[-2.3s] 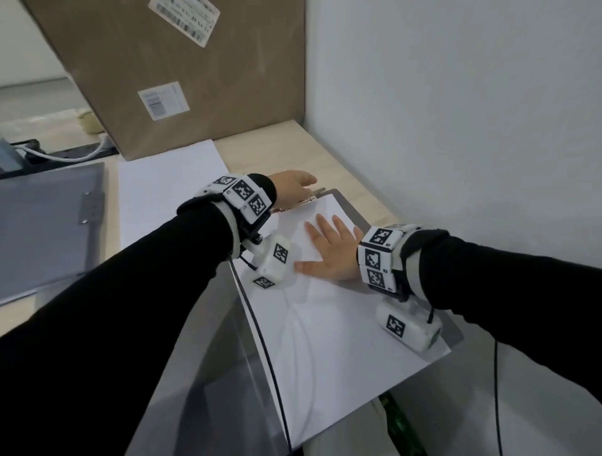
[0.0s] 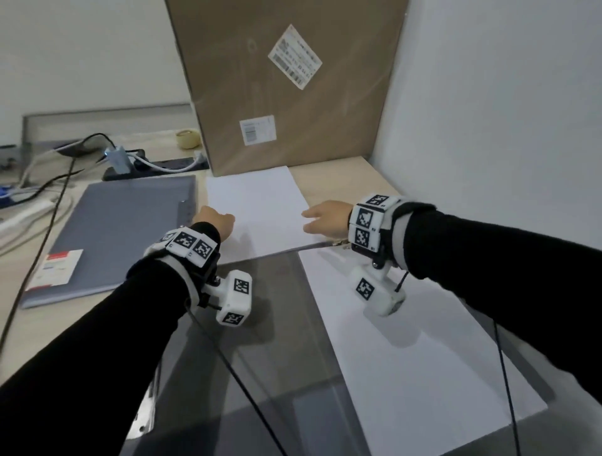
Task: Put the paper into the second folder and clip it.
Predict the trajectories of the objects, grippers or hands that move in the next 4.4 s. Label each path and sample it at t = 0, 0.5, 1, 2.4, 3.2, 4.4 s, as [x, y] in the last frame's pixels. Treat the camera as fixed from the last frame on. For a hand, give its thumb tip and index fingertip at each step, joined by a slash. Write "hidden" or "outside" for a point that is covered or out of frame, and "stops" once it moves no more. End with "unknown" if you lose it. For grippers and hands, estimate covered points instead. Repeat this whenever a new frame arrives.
stack of white paper: [261, 212] [256, 207] [256, 197] [227, 217] [264, 336] [243, 370]
right hand: [309, 226]/[309, 214] [291, 231]/[298, 235] [292, 213]/[302, 226] [308, 233]/[299, 220] [326, 322]/[320, 308] [309, 341]/[320, 345]

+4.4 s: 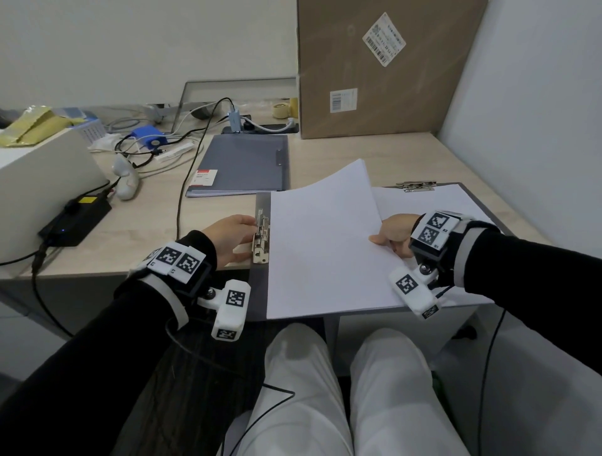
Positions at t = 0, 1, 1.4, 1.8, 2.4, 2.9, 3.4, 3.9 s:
stack of white paper: [325, 244] [318, 249] [315, 244] [314, 244] [315, 248] [320, 252] stops
left hand: [258, 231]/[264, 224] [271, 243]/[267, 212] [271, 242]/[268, 212] [272, 243]/[264, 211] [279, 263]/[279, 226] [280, 263]/[280, 226] [280, 262]/[279, 220] [261, 197]/[263, 205]
right hand: [370, 243]/[379, 244] [364, 244]/[369, 244] [363, 241]/[368, 240] [366, 224]/[379, 241] [372, 240]/[369, 245] [359, 244]/[370, 210] [306, 276]/[311, 221] [305, 276]/[311, 221]

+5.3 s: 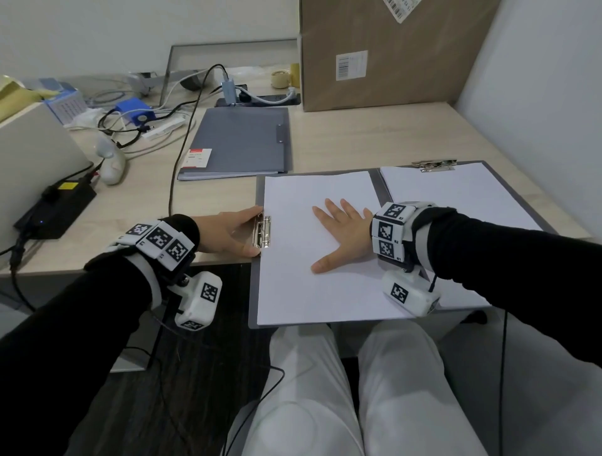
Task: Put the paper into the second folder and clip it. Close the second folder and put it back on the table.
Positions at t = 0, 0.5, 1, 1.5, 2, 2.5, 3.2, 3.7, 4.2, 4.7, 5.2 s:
stack of white paper: [325, 244] [325, 243] [326, 233] [365, 200] hidden hidden hidden hidden hidden hidden hidden
grey clip folder: [394, 238] [393, 238] [401, 236] [411, 232] [491, 195] [484, 214] [433, 156] [260, 123] [245, 135] stops
left hand: [262, 255]/[261, 208] [256, 232]/[242, 242] [272, 265]/[268, 256] [362, 191]/[348, 150] [587, 190]/[578, 149] [583, 289]/[551, 257] [375, 191]/[378, 198] [215, 154]/[218, 148] [206, 151]/[201, 164] [209, 162]/[208, 164] [209, 159]/[206, 164]
right hand: [313, 271]/[317, 208] [314, 208]/[326, 184] [502, 260]/[504, 228] [549, 278]/[576, 268] [584, 243]/[563, 230] [563, 258]/[539, 248] [509, 189]/[507, 157] [304, 146]/[306, 140] [286, 149]/[298, 152] [284, 153]/[297, 156] [285, 147]/[301, 153]

